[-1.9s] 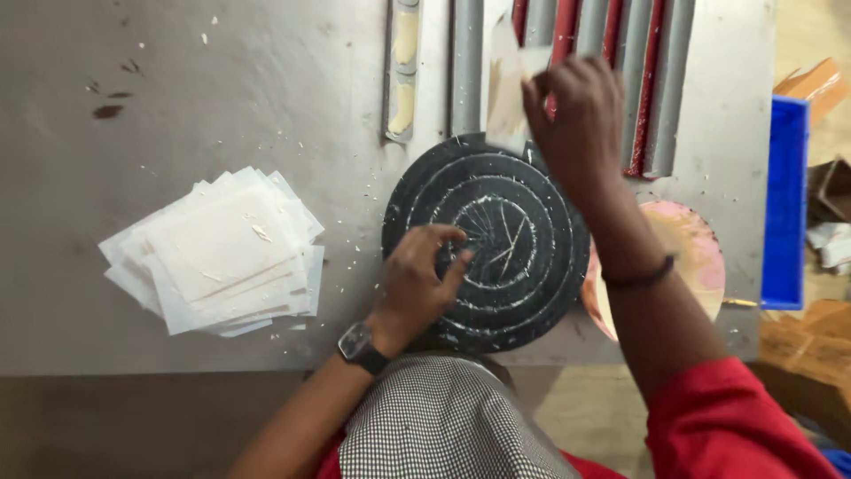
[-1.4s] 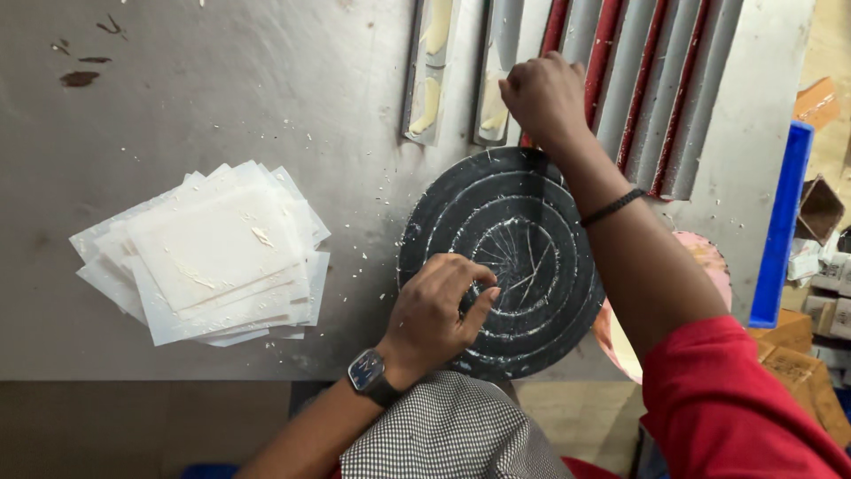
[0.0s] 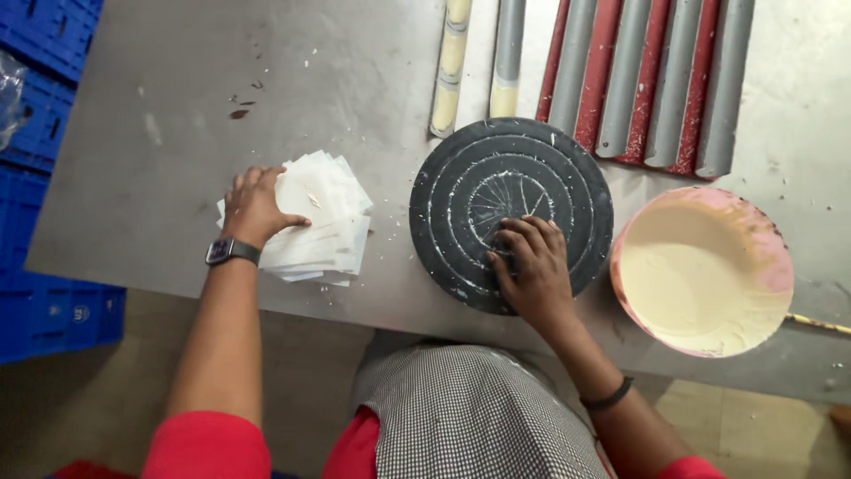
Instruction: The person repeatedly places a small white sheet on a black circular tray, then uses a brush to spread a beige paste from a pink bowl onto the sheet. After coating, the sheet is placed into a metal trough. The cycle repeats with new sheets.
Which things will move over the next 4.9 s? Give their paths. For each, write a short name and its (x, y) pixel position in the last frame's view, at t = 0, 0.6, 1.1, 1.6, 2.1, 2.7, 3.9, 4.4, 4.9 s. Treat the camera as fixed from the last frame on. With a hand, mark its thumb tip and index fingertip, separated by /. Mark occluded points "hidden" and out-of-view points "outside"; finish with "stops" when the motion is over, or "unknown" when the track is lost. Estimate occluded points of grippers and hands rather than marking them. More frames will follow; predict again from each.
small translucent white sheet: (303, 204) (287, 192) (437, 198) (472, 275) (511, 220) (498, 244) (493, 235) stops
wooden-handled brush: (816, 323) (816, 323) (816, 323) (816, 323) (816, 323) (816, 323) outside (834, 291) (752, 301)
black circular turntable tray: (511, 216) (511, 216) (511, 216) (511, 216) (511, 216) (491, 236) stops
left hand: (308, 227)/(283, 172) (261, 173)/(255, 163) (404, 183)/(401, 167) (477, 223)/(480, 228) (443, 202)/(397, 152) (439, 260)/(402, 201) (450, 210)/(443, 180) (462, 219)/(458, 190) (461, 227)/(457, 205)
right hand: (493, 255)/(501, 235) (498, 252)/(503, 237) (488, 232)/(494, 206) (480, 278)/(485, 258) (533, 239)/(556, 216) (524, 264)/(538, 241) (822, 302)/(807, 317) (732, 282)/(736, 280) (710, 275)/(712, 261)

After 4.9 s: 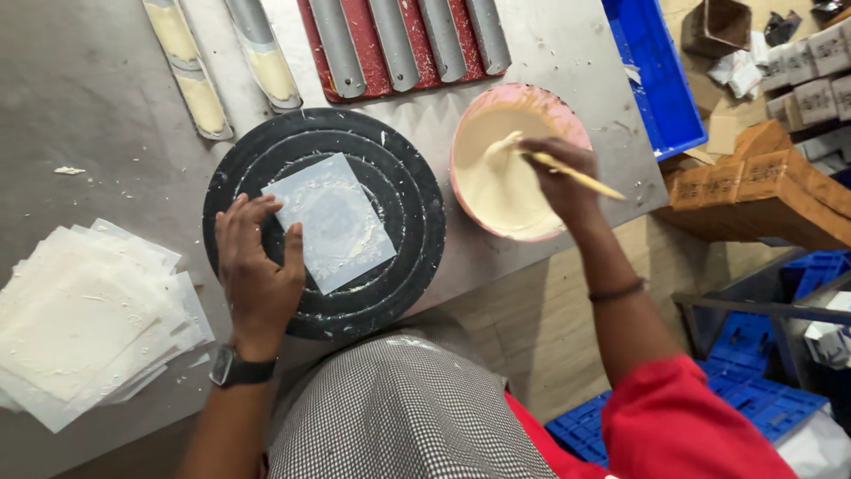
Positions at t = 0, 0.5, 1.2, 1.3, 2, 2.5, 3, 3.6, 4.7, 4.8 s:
small translucent white sheet: (330, 222) (334, 220) (335, 215) (331, 213) (332, 226) (334, 219) (344, 211) (336, 212) (334, 219) (330, 219)
wooden-handled brush: (565, 169) (560, 157) (378, 187) (345, 220) (534, 169) (577, 150) (399, 157) (380, 233) (607, 170) (575, 161)
left hand: (295, 228)/(276, 207) (343, 277)/(261, 191) (365, 277)/(280, 191) (366, 277)/(279, 191) (335, 291)/(266, 225) (345, 279)/(280, 186) (375, 273)/(295, 201) (373, 277)/(291, 200) (344, 270)/(286, 174) (344, 273)/(282, 174)
right hand: (531, 160)/(527, 148) (506, 166)/(495, 162) (343, 206)/(337, 203) (339, 201)/(331, 196) (519, 168)/(517, 159) (527, 149)/(519, 144) (343, 181)/(345, 178) (370, 211)/(369, 206) (574, 154)/(572, 142) (533, 159)/(525, 149)

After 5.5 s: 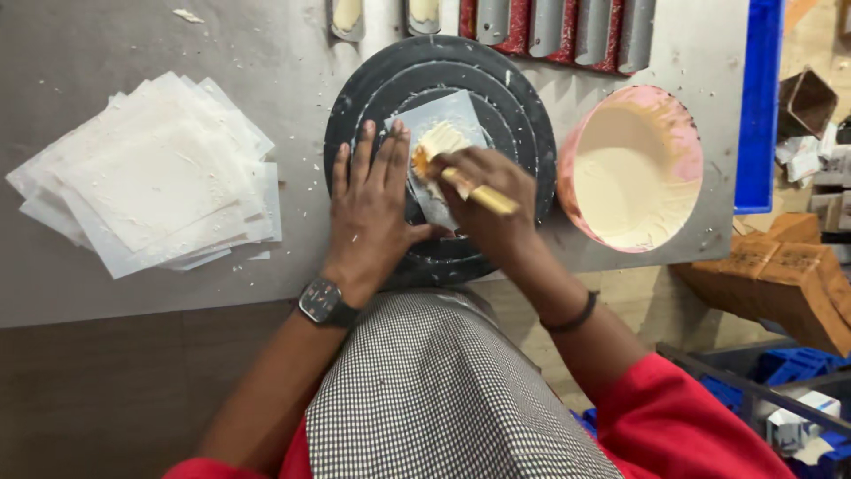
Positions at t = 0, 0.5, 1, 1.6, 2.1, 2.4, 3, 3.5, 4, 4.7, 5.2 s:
wooden-handled brush: (465, 185) (505, 199) (569, 190) (674, 186) (740, 185) (546, 164) (509, 183) (542, 211) (701, 179) (759, 221) (591, 170)
left hand: (448, 237)/(400, 127) (445, 234)/(394, 129) (442, 254)/(384, 145) (429, 218)/(398, 118) (417, 228)/(390, 104) (440, 231)/(389, 118) (450, 231)/(394, 121) (443, 230)/(389, 118) (430, 244)/(370, 136) (422, 216)/(389, 112) (430, 230)/(394, 112)
right hand: (456, 159)/(460, 149) (478, 174)/(477, 171) (494, 169)/(499, 159) (612, 175)/(616, 164) (616, 164)/(613, 155) (451, 158)/(461, 149) (478, 153)/(478, 150) (489, 180)/(491, 175) (581, 157)/(589, 142) (697, 185)/(705, 176) (472, 165)/(480, 153)

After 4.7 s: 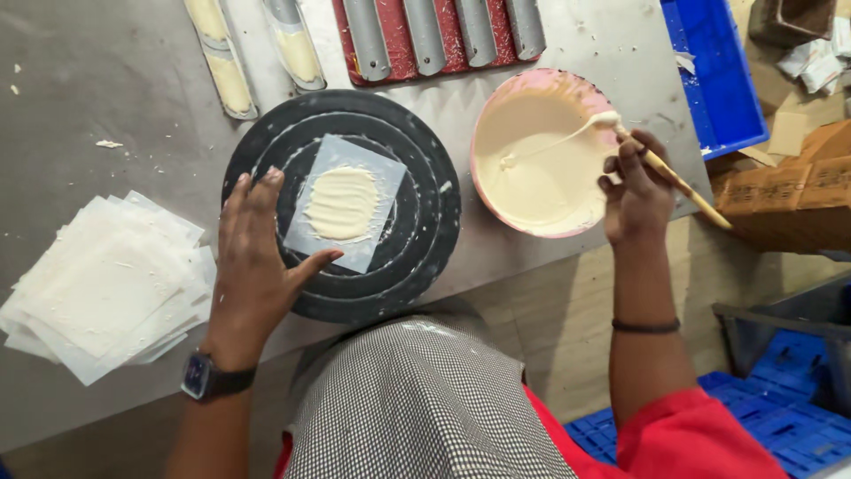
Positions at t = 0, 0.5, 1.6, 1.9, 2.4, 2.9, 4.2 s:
small translucent white sheet: (344, 202) (362, 197) (365, 197) (353, 201) (342, 203) (356, 201) (344, 216)
wooden-handled brush: (662, 170) (426, 176) (450, 181) (497, 167) (670, 159) (650, 151) (650, 151)
left hand: (342, 256)/(277, 174) (366, 265)/(296, 169) (372, 271)/(293, 175) (310, 203)/(276, 157) (298, 183)/(285, 167) (306, 180)/(291, 164) (283, 206)/(331, 186)
right hand: (625, 145)/(631, 134) (377, 196)/(382, 183) (398, 186)/(395, 180) (471, 159)/(464, 150) (639, 162)/(640, 183) (429, 248)/(422, 233) (365, 214)/(360, 197)

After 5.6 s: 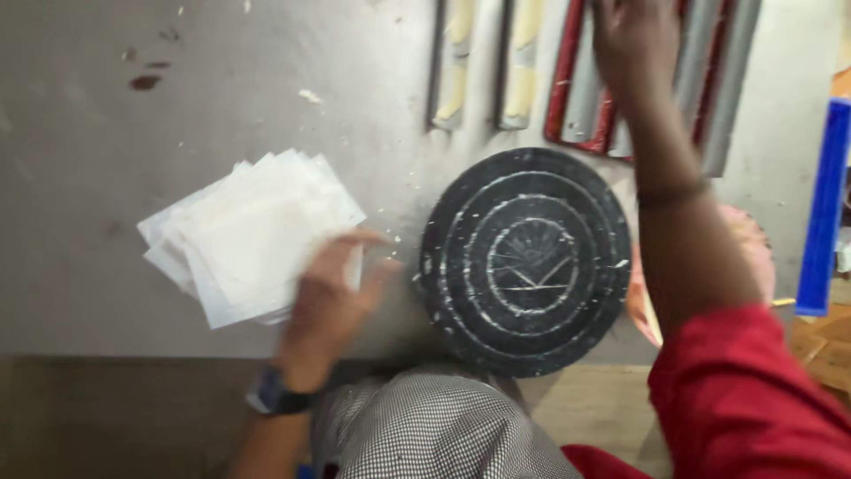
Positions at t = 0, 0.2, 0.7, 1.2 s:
small translucent white sheet: (253, 237) (263, 230) (259, 164) (522, 265)
left hand: (392, 268)/(374, 235) (302, 263)/(263, 194) (253, 167)/(227, 138) (492, 255)/(481, 198)
right hand: (608, 22)/(613, 41) (551, 232)/(559, 223) (517, 297)/(522, 282) (524, 272)/(556, 233)

